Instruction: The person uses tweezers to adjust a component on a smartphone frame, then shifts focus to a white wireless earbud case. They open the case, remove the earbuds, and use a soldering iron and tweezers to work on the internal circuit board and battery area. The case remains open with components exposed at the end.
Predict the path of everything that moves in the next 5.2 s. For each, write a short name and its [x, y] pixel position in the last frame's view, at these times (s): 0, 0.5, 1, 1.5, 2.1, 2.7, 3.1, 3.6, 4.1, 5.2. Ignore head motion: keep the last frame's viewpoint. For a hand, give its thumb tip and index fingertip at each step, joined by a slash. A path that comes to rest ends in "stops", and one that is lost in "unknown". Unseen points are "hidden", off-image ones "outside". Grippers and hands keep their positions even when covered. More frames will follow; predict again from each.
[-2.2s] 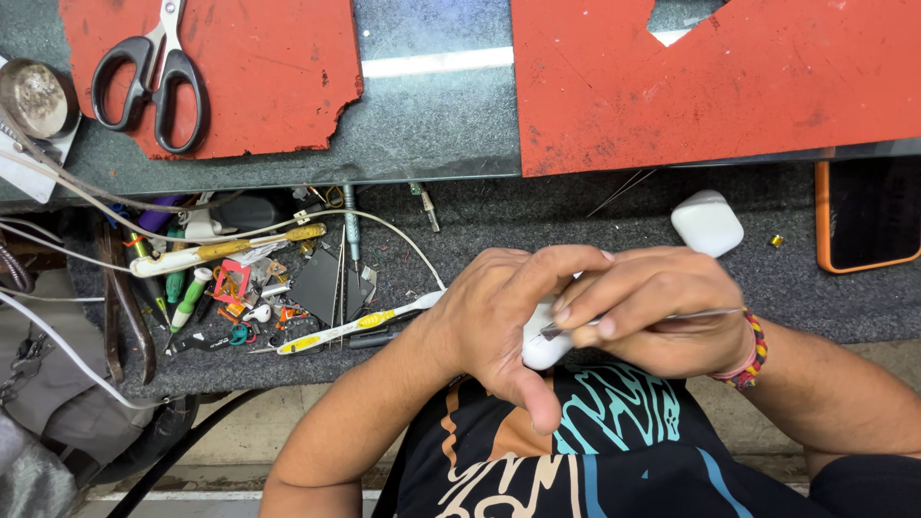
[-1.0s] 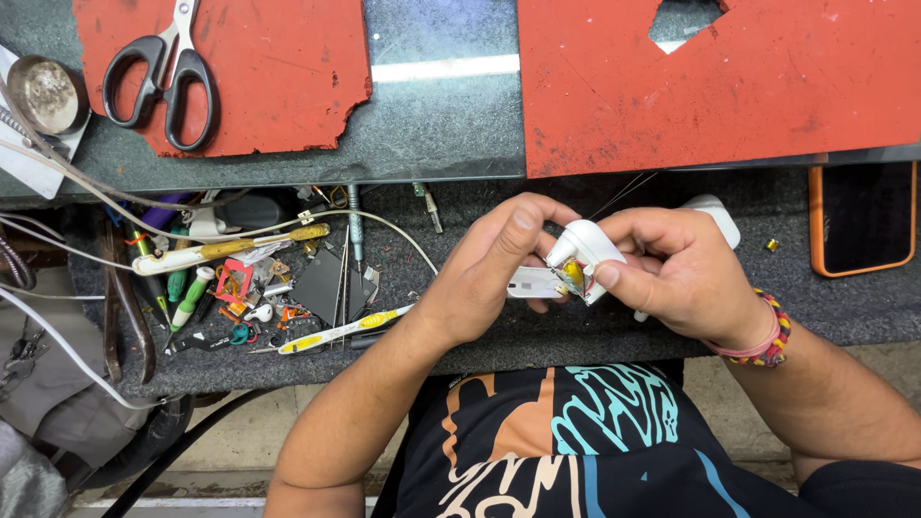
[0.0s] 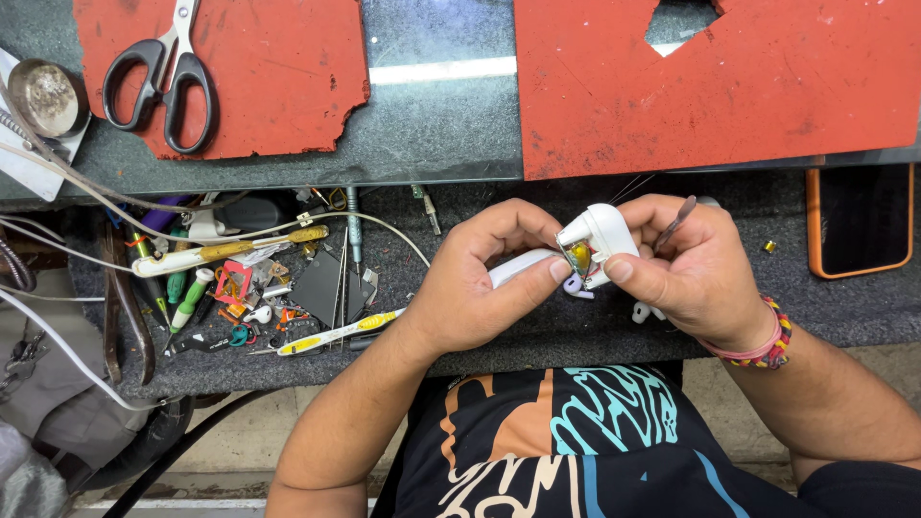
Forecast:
white earbud case body with green circuit board: [597, 242] [592, 246] [600, 243] [600, 231] [597, 236] [596, 228] [590, 231] [574, 270] [575, 264] [581, 269]
thin metal pry tool: [672, 227] [662, 225] [668, 223] [668, 232] [658, 247] [676, 239] [675, 241] [669, 313] [652, 322] [618, 320]
left hand: [558, 269]/[561, 250] [555, 274]/[561, 253] [565, 291]/[565, 259] [558, 272]/[553, 257] [560, 276]/[560, 266] [558, 260]/[565, 225] [561, 266]/[566, 227] [543, 267]/[563, 230] [533, 271]/[571, 220] [558, 280]/[577, 229]
right hand: [617, 262]/[600, 237] [619, 255]/[589, 247] [627, 254]/[595, 241] [615, 257]/[601, 223] [602, 256]/[592, 223] [610, 257]/[600, 222] [604, 272]/[600, 221] [594, 278]/[601, 253] [591, 274]/[607, 253] [586, 268]/[595, 250]

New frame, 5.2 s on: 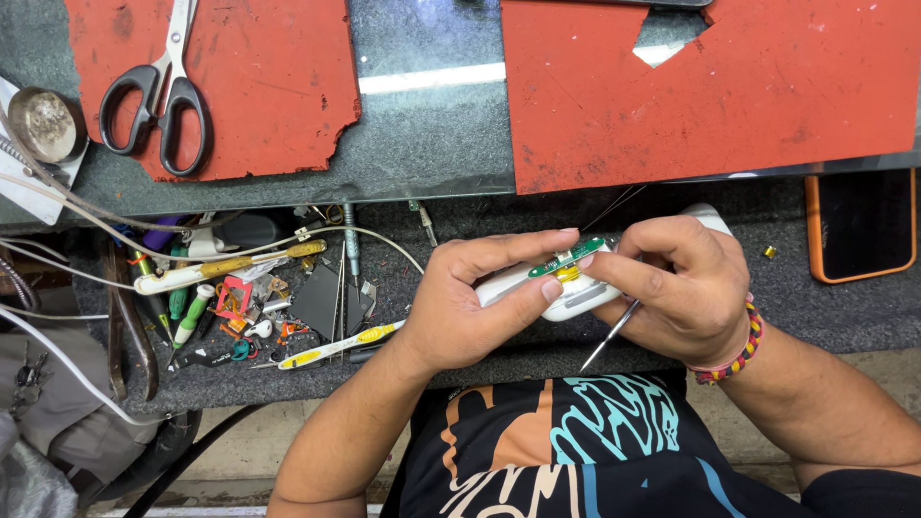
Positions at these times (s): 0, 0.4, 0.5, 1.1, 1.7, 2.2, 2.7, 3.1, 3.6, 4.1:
white earbud case body with green circuit board: [576, 279] [578, 282] [578, 282] [572, 259] [597, 253] [597, 240] [579, 235] [569, 255] [574, 267] [572, 234]
white earbud case outer shell: [502, 286] [491, 283] [491, 283] [492, 275] [489, 285] [499, 262] hidden hidden hidden [497, 274]
thin metal pry tool: [614, 329] [627, 327] [628, 330] [680, 312] [711, 292] [703, 292] [677, 304] [657, 324] [670, 339] [685, 325]
left hand: [552, 291]/[570, 239] [541, 276]/[566, 229] [540, 275]/[567, 229] [535, 269]/[544, 224] [543, 274]/[563, 233] [522, 250]/[540, 225] [551, 277]/[554, 205] [541, 278]/[553, 199] [541, 302]/[553, 219] [544, 276]/[536, 208]
right hand: [581, 277]/[589, 260] [574, 276]/[606, 251] [579, 275]/[611, 250] [611, 277]/[609, 215] [640, 259]/[629, 211] [631, 256]/[647, 218] [609, 262]/[635, 235] [589, 281]/[616, 266] [597, 293]/[626, 279] [615, 269]/[647, 260]

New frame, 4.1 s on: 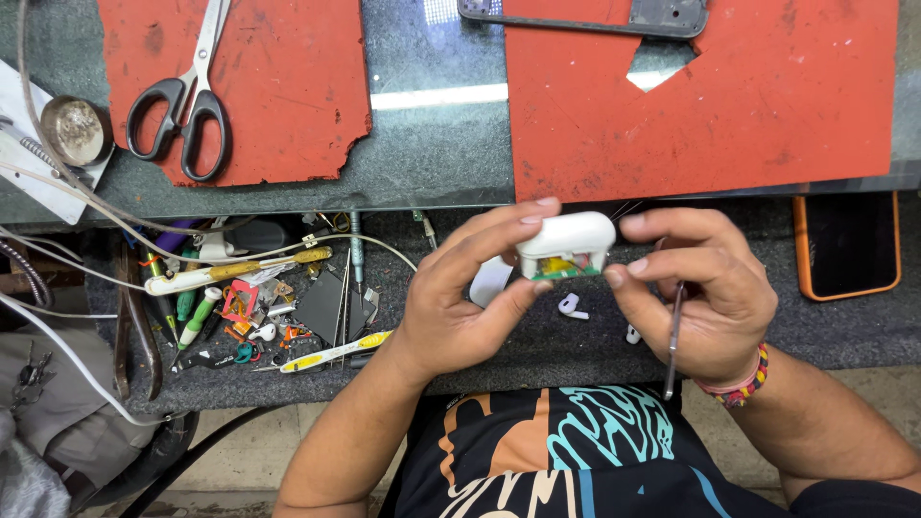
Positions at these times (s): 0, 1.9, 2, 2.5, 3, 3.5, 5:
white earbud case body with green circuit board: [567, 245] [567, 164] [567, 164] [567, 164] [567, 164] [567, 164] [572, 190]
thin metal pry tool: [675, 334] [538, 288] [538, 289] [533, 290] [566, 287] stops
black corded soldering iron: hidden hidden hidden hidden [638, 295] [785, 257] [709, 296]
right hand: [609, 279]/[638, 271] [547, 308]/[545, 284] [545, 308]/[544, 284] [544, 324]/[546, 309] [586, 330]/[654, 330] [775, 344]/[794, 274] [629, 299]/[681, 270]

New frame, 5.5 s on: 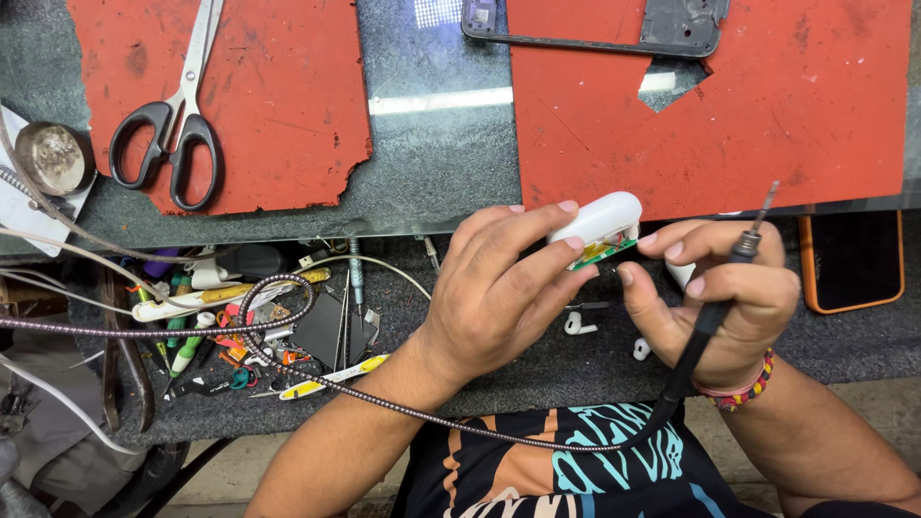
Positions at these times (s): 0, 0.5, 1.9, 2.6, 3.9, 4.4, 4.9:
white earbud case body with green circuit board: [597, 227] [606, 245] [567, 206] [575, 209] stops
black corded soldering iron: [715, 309] [729, 316] [765, 284] [757, 273] [763, 258] stops
left hand: [592, 278]/[573, 243] [595, 294]/[579, 254] [554, 249]/[554, 220] [550, 248]/[550, 214] stops
right hand: [623, 273]/[704, 270] [638, 273]/[729, 275] [709, 259]/[692, 260] [673, 255]/[696, 255] [688, 232]/[699, 247] [688, 234]/[699, 247] [682, 237]/[698, 248]

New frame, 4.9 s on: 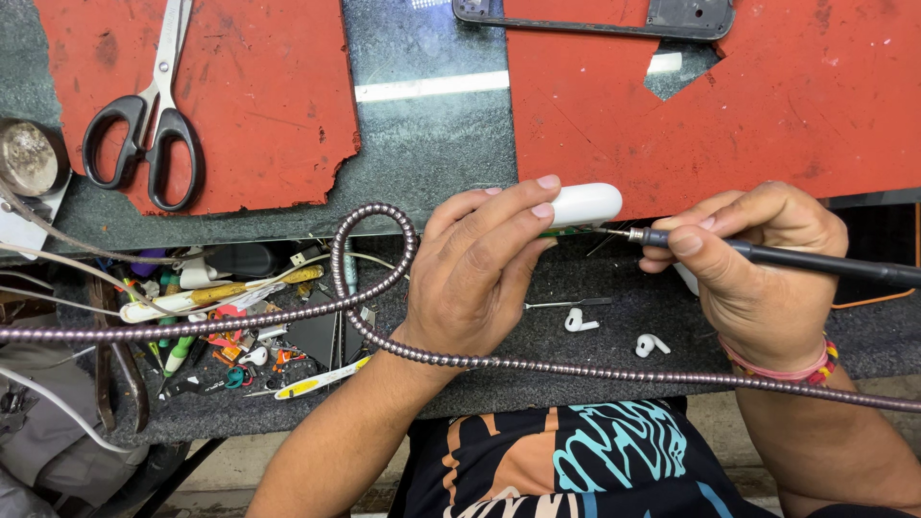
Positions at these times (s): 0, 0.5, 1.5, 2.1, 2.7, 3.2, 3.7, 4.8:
black corded soldering iron: [770, 255] [769, 255] [767, 254] [771, 253] [764, 259] [771, 261] [726, 291] [690, 305]
left hand: [552, 243]/[545, 210] [551, 242]/[546, 210] [551, 242]/[540, 207] [554, 245]/[539, 204] [553, 245]/[539, 208] [555, 248]/[540, 209] [579, 268]/[545, 214] [579, 264]/[568, 230]
right hand: [689, 231]/[705, 242] [679, 241]/[706, 245] [684, 244]/[706, 246] [700, 234]/[716, 242] [687, 246]/[706, 249] [702, 244]/[717, 247] [636, 291]/[686, 268] [622, 278]/[670, 289]

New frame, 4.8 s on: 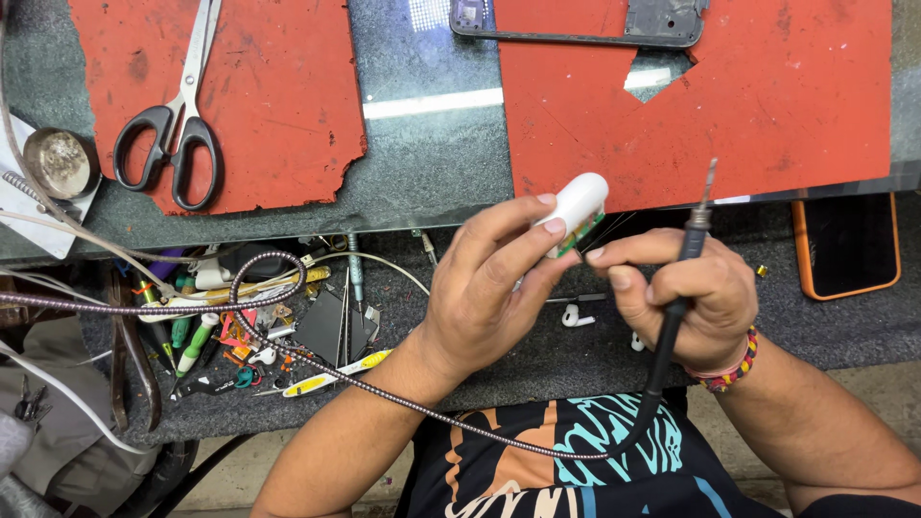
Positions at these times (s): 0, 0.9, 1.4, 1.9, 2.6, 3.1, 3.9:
white earbud case body with green circuit board: [573, 211] [556, 204] [554, 211] stops
black corded soldering iron: [679, 295] [706, 311] [684, 313] [674, 325] [663, 337] [677, 337] [692, 309]
left hand: [573, 258]/[559, 223] [562, 256]/[562, 233] [567, 259]/[558, 236] [566, 261]/[563, 241] [560, 262]/[565, 246] [564, 258]/[555, 234] [566, 261]/[563, 238]
right hand: [614, 272]/[659, 280] [640, 275]/[669, 272] [613, 282]/[642, 277] [601, 288]/[624, 286] [592, 293]/[612, 291] [607, 289]/[629, 292] [621, 277]/[654, 270]

